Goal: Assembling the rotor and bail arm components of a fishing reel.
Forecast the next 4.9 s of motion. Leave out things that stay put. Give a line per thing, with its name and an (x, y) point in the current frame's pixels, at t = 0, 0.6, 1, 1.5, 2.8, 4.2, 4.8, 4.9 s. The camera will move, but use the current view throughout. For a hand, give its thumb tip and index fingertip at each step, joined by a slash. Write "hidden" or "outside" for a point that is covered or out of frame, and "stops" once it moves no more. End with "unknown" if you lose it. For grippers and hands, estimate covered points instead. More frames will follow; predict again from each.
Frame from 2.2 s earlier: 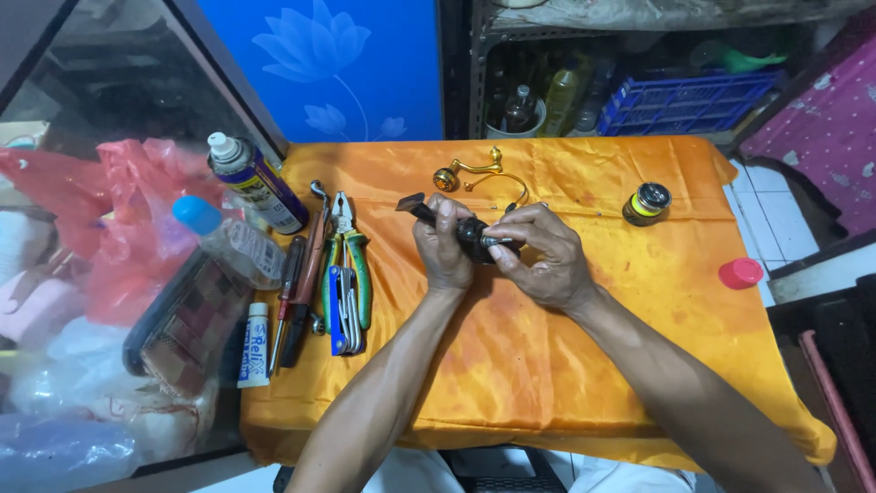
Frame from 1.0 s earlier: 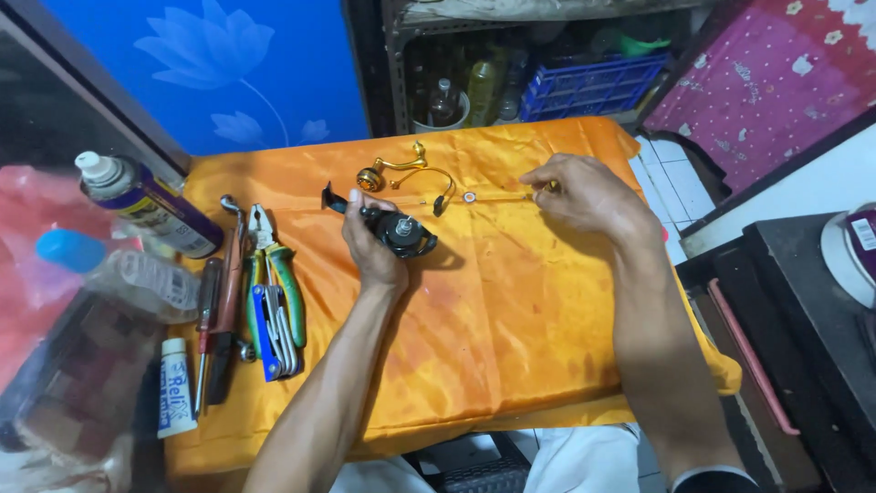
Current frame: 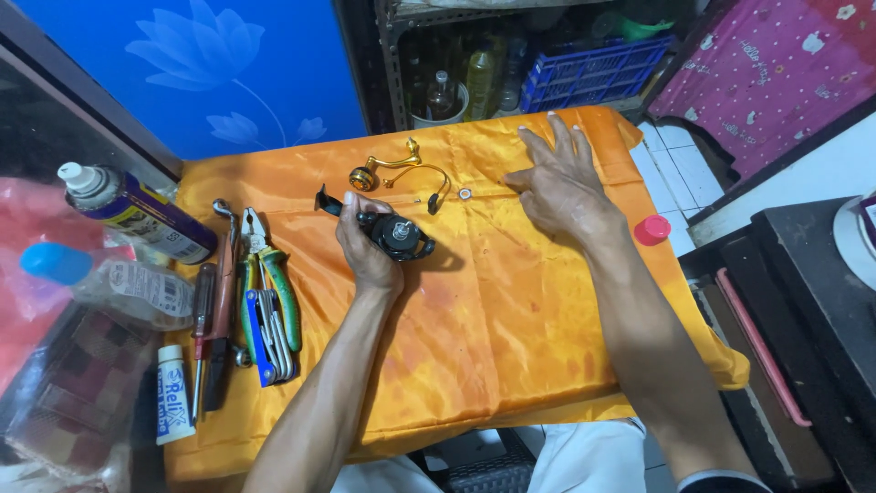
right hand: (526, 200)/(503, 184) (524, 200)/(498, 189) (513, 185)/(493, 171) (484, 204)/(467, 185) (440, 228)/(424, 211) (423, 230)/(419, 226) (426, 226)/(428, 227) (426, 228)/(428, 225)

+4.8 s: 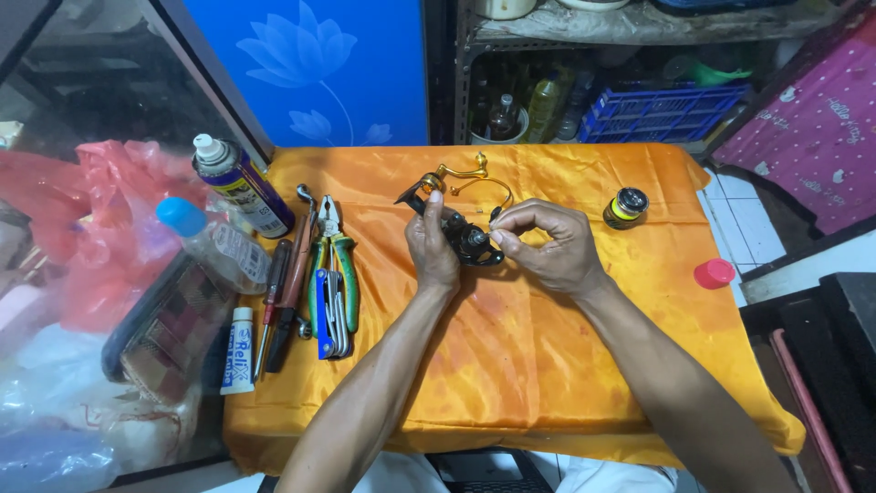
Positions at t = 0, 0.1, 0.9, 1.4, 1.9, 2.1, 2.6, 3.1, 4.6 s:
black fishing reel body with rotor: (465, 240) (467, 240) (466, 240) (468, 241) (467, 240) (466, 238) (458, 222) (464, 221) (487, 228)
left hand: (434, 193)/(454, 223) (433, 194)/(452, 222) (435, 193)/(454, 220) (440, 194)/(459, 220) (438, 192)/(455, 220) (430, 193)/(453, 220) (425, 177)/(462, 195) (444, 179)/(462, 201) (482, 189)/(479, 213)
right hand: (495, 232)/(497, 233) (494, 235)/(496, 232) (493, 242)/(496, 230) (496, 237)/(499, 232) (501, 231)/(504, 227) (508, 221)/(507, 218) (529, 195)/(523, 195) (595, 152)/(590, 149) (542, 183)/(537, 181)

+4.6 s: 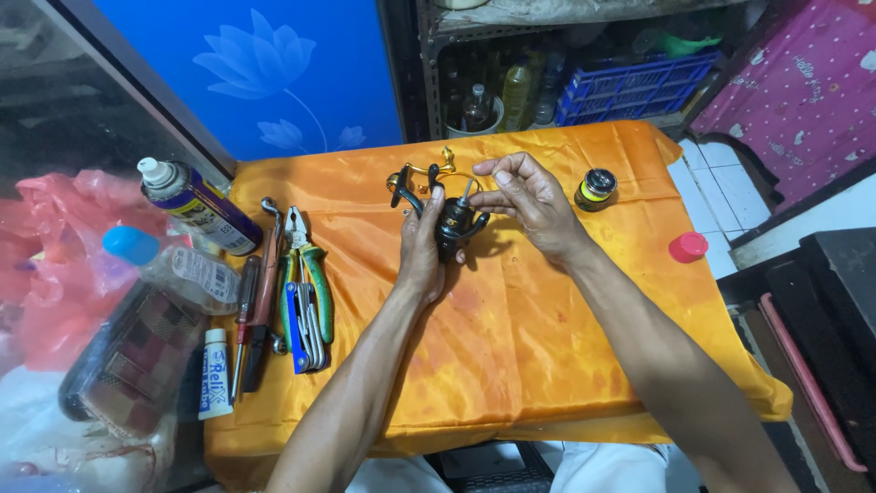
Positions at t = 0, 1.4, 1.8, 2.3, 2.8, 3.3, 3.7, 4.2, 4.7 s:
black fishing reel body with rotor: (452, 225) (441, 227) (441, 228) (439, 225) (425, 220) (432, 226) (447, 237) stops
left hand: (441, 185)/(443, 209) (416, 194)/(442, 207) (414, 194)/(444, 205) (407, 188)/(437, 203) (395, 193)/(421, 198) (412, 195)/(438, 200) (432, 197)/(440, 220) stops
right hand: (502, 173)/(497, 171) (571, 132)/(565, 134) (560, 142)/(555, 143) (574, 136)/(568, 136) (584, 136)/(575, 139) (553, 152)/(541, 153) (489, 194)/(481, 193) (483, 201)/(476, 199) (483, 205)/(475, 199)

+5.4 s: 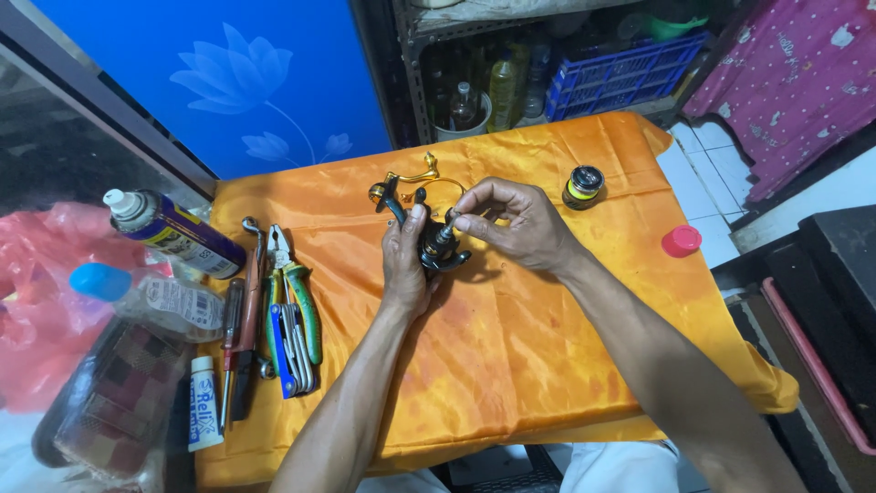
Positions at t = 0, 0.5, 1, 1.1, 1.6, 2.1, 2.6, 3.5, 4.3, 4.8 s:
right hand: (456, 224)/(459, 209) (449, 221)/(452, 214) (457, 223)/(455, 222) (457, 224)/(455, 225) (457, 218)/(454, 214) (464, 217)/(460, 215) (460, 225)/(461, 218) (458, 227)/(453, 225) (444, 238)/(439, 236) (460, 229)/(455, 223)

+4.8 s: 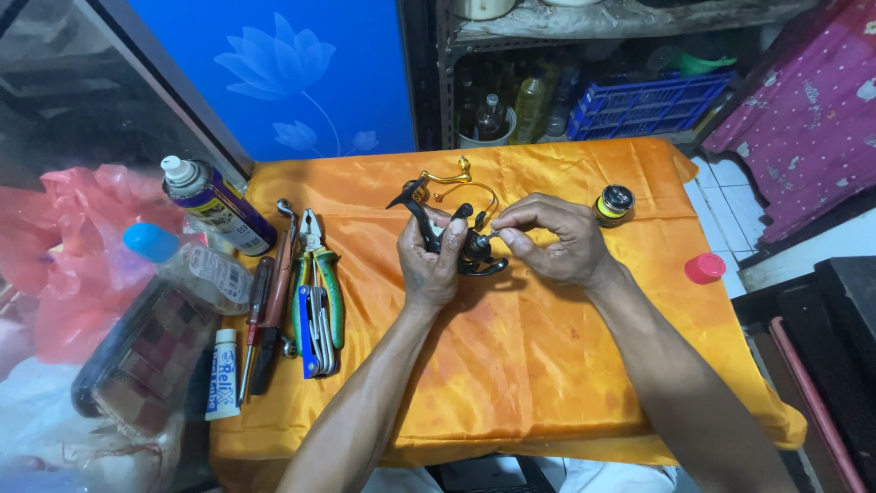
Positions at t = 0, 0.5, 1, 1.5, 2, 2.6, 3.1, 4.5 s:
left hand: (459, 221)/(450, 228) (470, 222)/(452, 227) (472, 222)/(452, 224) (475, 223)/(454, 227) (478, 222)/(457, 228) (474, 222)/(454, 227) (468, 220)/(453, 231) (475, 218)/(459, 235)
right hand: (501, 230)/(497, 225) (505, 232)/(498, 236) (517, 231)/(514, 230) (512, 233)/(510, 236) (504, 237)/(498, 243) (510, 234)/(503, 236) (508, 233)/(491, 234) (500, 242)/(490, 241)

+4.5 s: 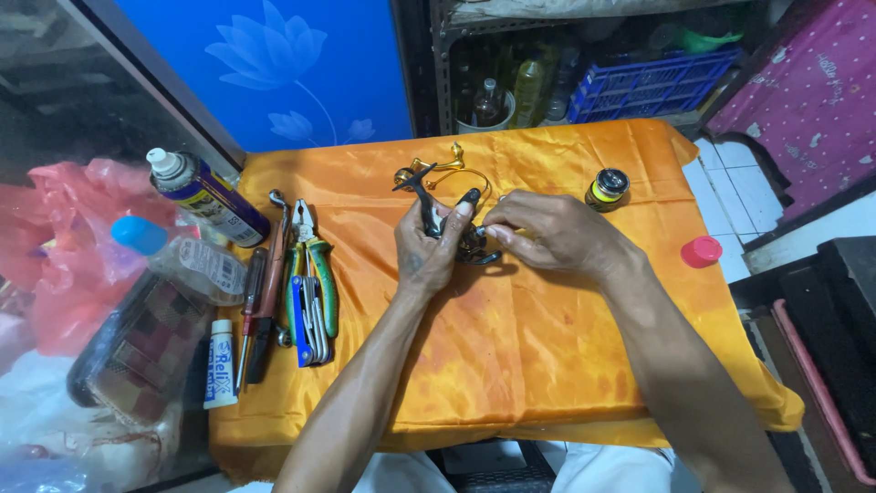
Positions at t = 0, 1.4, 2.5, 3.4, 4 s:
black fishing reel body with rotor: (467, 240) (456, 248) (448, 253) (446, 254) (441, 247)
left hand: (467, 205)/(452, 222) (444, 209)/(458, 219) (427, 216)/(455, 224) (427, 214)/(453, 225) (404, 203)/(452, 220)
right hand: (491, 228)/(481, 227) (473, 252)/(474, 239) (462, 263)/(454, 253) (459, 262)/(454, 243) (457, 256)/(452, 242)

